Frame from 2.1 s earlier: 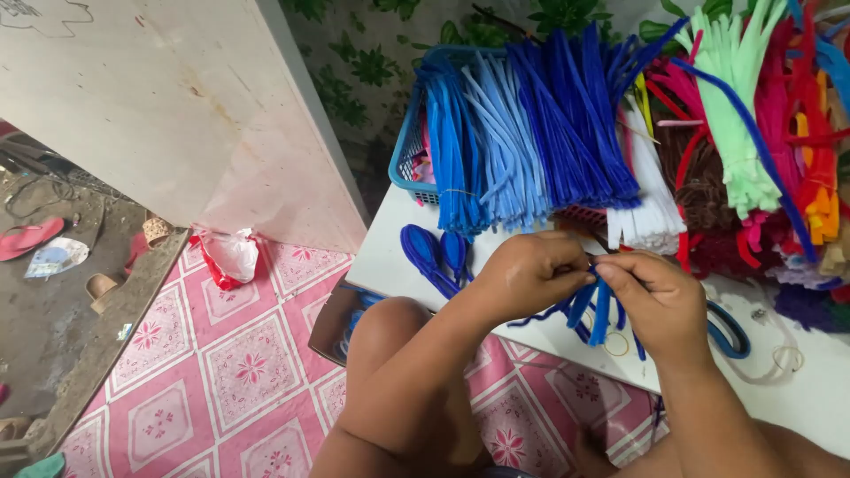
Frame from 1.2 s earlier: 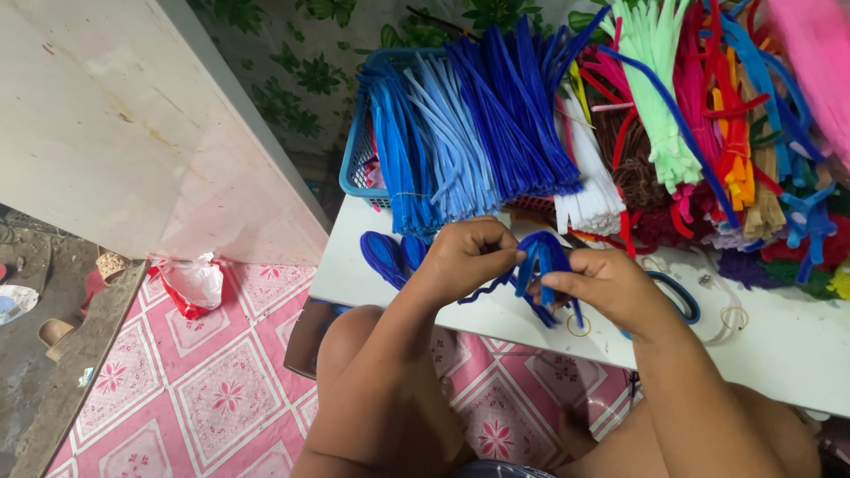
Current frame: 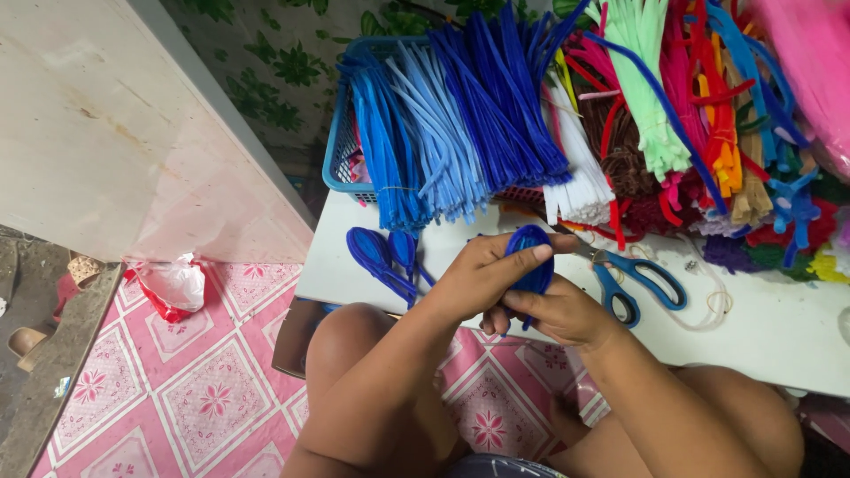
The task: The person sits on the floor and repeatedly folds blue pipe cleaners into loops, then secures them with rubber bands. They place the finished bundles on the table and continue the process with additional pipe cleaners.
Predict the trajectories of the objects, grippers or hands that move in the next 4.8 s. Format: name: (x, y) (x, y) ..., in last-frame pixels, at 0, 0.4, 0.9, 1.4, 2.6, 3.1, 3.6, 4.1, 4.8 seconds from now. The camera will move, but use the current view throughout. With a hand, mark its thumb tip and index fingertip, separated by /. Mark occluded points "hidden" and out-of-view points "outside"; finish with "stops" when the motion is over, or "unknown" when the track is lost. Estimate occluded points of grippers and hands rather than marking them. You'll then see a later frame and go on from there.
two-tone blue pipe cleaner petal: (530, 260) (520, 274) (551, 306) (532, 329) (522, 329) (518, 325) (532, 321) (532, 313) (528, 311)
left hand: (549, 249)/(558, 263) (522, 277)/(532, 246) (542, 318)/(527, 322) (562, 327)/(573, 347) (550, 314)/(565, 328) (547, 311)/(556, 324) (564, 313)/(567, 327) (563, 299)/(567, 319) (563, 297)/(570, 313)
right hand: (502, 298)/(493, 310) (512, 303)/(526, 332) (564, 315)/(582, 315) (573, 308)/(549, 287) (562, 309)/(551, 300) (563, 301)/(563, 308) (580, 296)/(569, 300) (622, 285)/(619, 279) (625, 284)/(624, 283)

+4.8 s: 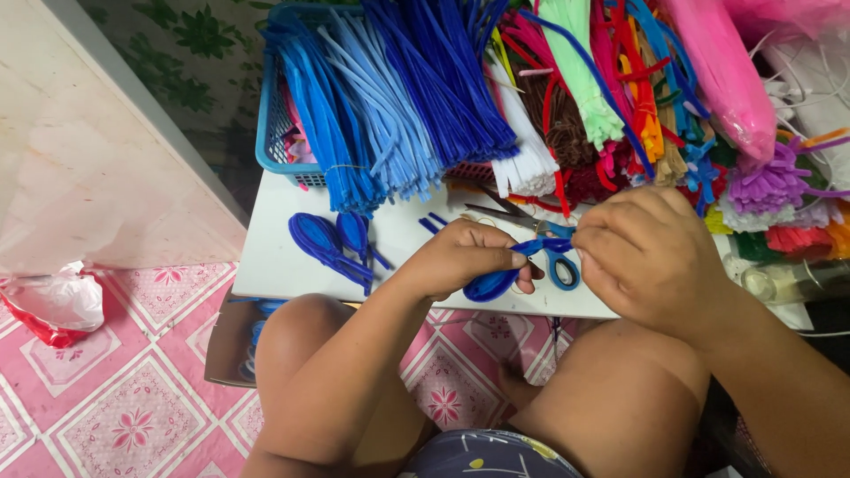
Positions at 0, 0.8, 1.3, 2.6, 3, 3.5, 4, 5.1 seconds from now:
two-tone blue pipe cleaner petal: (495, 279) (545, 271) (550, 259) (545, 257) (532, 201) (534, 231) (522, 231) (413, 242)
left hand: (527, 263)/(533, 277) (532, 290)/(528, 291) (520, 275)/(515, 277) (522, 267)/(502, 284) (491, 224)/(487, 147) (520, 257)/(507, 270) (516, 259)/(506, 262) (423, 252)/(416, 255)
right hand: (582, 244)/(581, 243) (531, 250)/(536, 242) (528, 241)/(533, 239) (537, 253)/(554, 244) (542, 251)/(542, 251) (522, 220)/(522, 208) (524, 227)/(510, 216) (433, 257)/(439, 266)

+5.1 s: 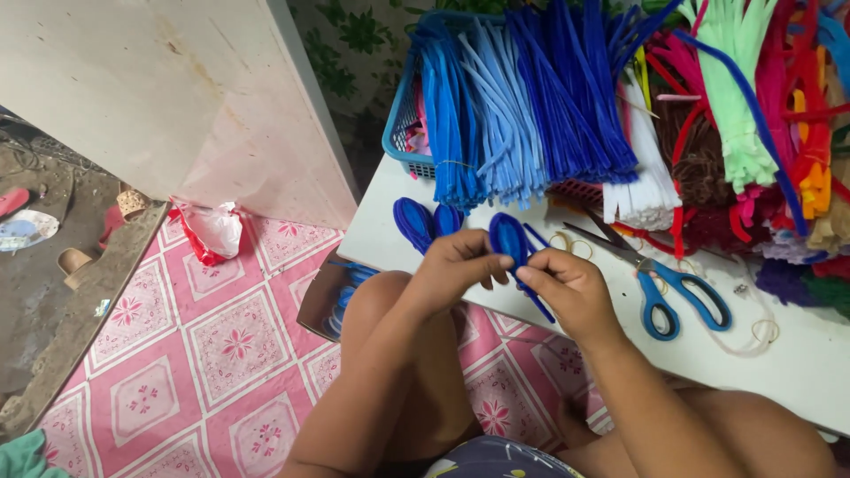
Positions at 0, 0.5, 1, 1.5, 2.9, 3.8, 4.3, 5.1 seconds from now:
two-tone blue pipe cleaner petal: (509, 242) (440, 235) (420, 225) (435, 232) stops
bright blue pipe cleaner: hidden hidden hidden hidden (478, 200) (482, 204) (634, 271) (612, 127)
left hand: (511, 262)/(503, 263) (435, 253)/(428, 266) (410, 221)/(405, 233) (425, 251)/(410, 262) (464, 201)/(472, 187) (461, 199)/(471, 184) (534, 212)/(547, 216) (583, 245)/(578, 245)
right hand: (520, 268)/(523, 279) (503, 296)/(499, 286) (572, 272)/(564, 266) (578, 147)/(574, 137) (488, 203)/(489, 202) (491, 211)/(498, 219) (727, 338)/(724, 328) (615, 257)/(615, 250)

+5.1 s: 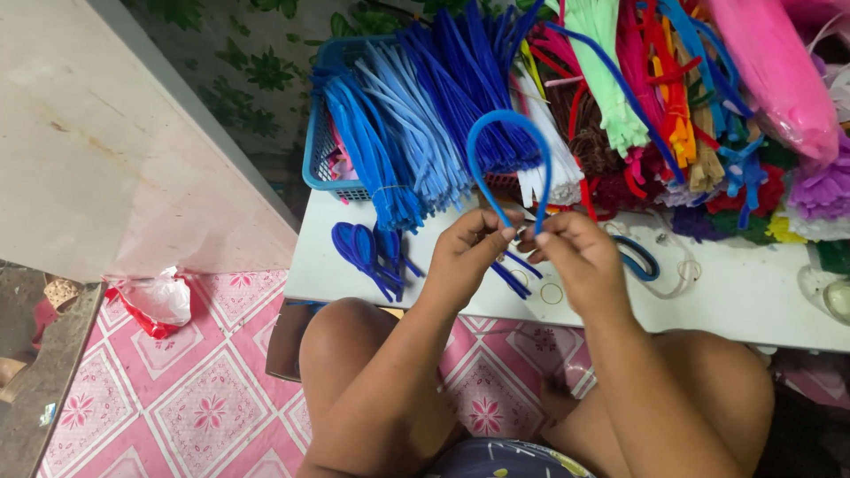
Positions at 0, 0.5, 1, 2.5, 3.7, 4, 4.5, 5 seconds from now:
bright blue pipe cleaner: (507, 117) (481, 168) (442, 185) (498, 253) (507, 254) (509, 277) (530, 301) (553, 293)
short dark blue pipe cleaner: (525, 264) hidden hidden (521, 237) (498, 238) (510, 271) (529, 297) (535, 273)
left hand: (510, 230)/(505, 232) (531, 253)/(527, 243) (507, 266)/(507, 251) (492, 235)/(496, 229) (503, 244)/(502, 239) (506, 257)/(507, 245) (529, 304)/(524, 304) (523, 269)/(524, 273)
right hand: (541, 235)/(540, 228) (523, 257)/(522, 253) (521, 276)/(517, 287) (547, 270)/(548, 258) (515, 265)/(512, 266) (535, 286)/(537, 296) (542, 301)/(552, 309) (543, 276)/(550, 280)

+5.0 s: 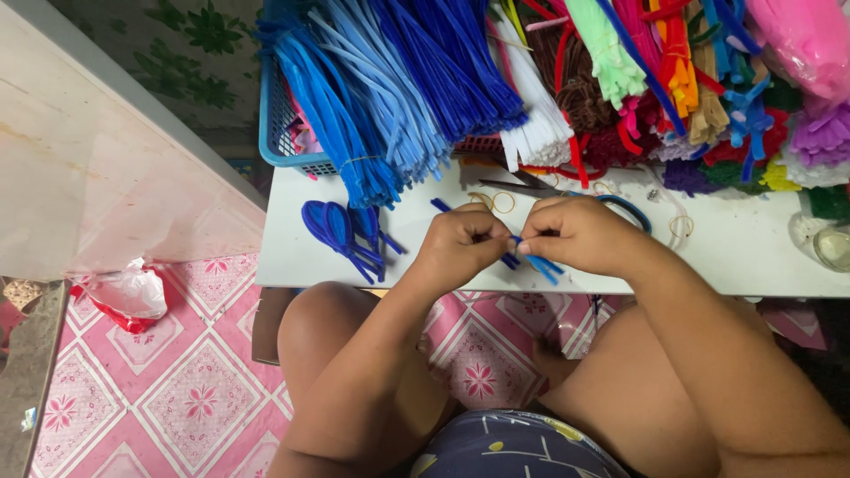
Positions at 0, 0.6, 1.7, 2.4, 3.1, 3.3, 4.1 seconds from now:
bright blue pipe cleaner: (538, 263) (496, 240) (507, 254) (463, 225) (529, 269) (526, 290) (459, 209)
short dark blue pipe cleaner: (518, 244) (496, 229) (505, 236) (459, 201) hidden hidden (459, 202)
long dark blue pipe cleaner: hidden hidden hidden (489, 96) (592, 241) (595, 233) (537, 274)
left hand: (506, 240)/(507, 244) (500, 207)/(498, 212) (528, 242)/(518, 259) (481, 206)/(486, 217) (527, 268)/(555, 243) (539, 295)/(566, 273) (480, 208)/(488, 203)
right hand: (527, 246)/(534, 250) (496, 230)/(505, 249) (516, 230)/(513, 223) (498, 111)/(493, 89) (664, 254)/(657, 226) (588, 248)/(567, 229) (507, 240)/(505, 237)

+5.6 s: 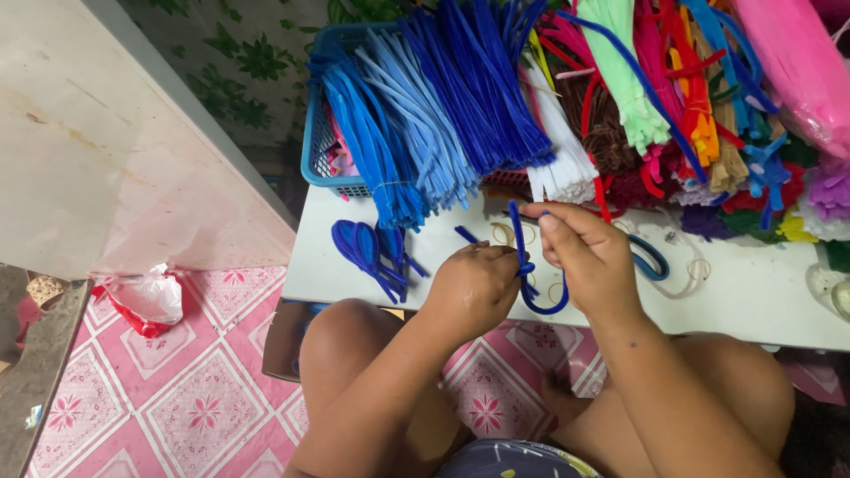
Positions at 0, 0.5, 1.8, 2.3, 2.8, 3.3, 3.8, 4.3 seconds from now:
bright blue pipe cleaner: hidden hidden (555, 334) (552, 327) (518, 340) (505, 340) (501, 338) hidden
short dark blue pipe cleaner: hidden hidden hidden hidden (527, 340) (513, 343) (512, 349) hidden
long dark blue pipe cleaner: (538, 307) (533, 298) (618, 255) (577, 314) (552, 314) (539, 294) (586, 350) (567, 281)
left hand: (513, 274)/(515, 270) (518, 282)/(515, 278) (568, 337)/(549, 349) (553, 336)/(531, 347) (541, 316)/(541, 325) (533, 314)/(532, 319) (545, 327)/(552, 329) (549, 304)/(544, 307)
right hand: (547, 219)/(532, 210) (527, 228)/(514, 208) (670, 142)/(664, 123) (567, 326)/(570, 319) (562, 315)/(572, 314) (555, 315)/(552, 310) (565, 320)/(550, 316) (565, 299)/(570, 314)

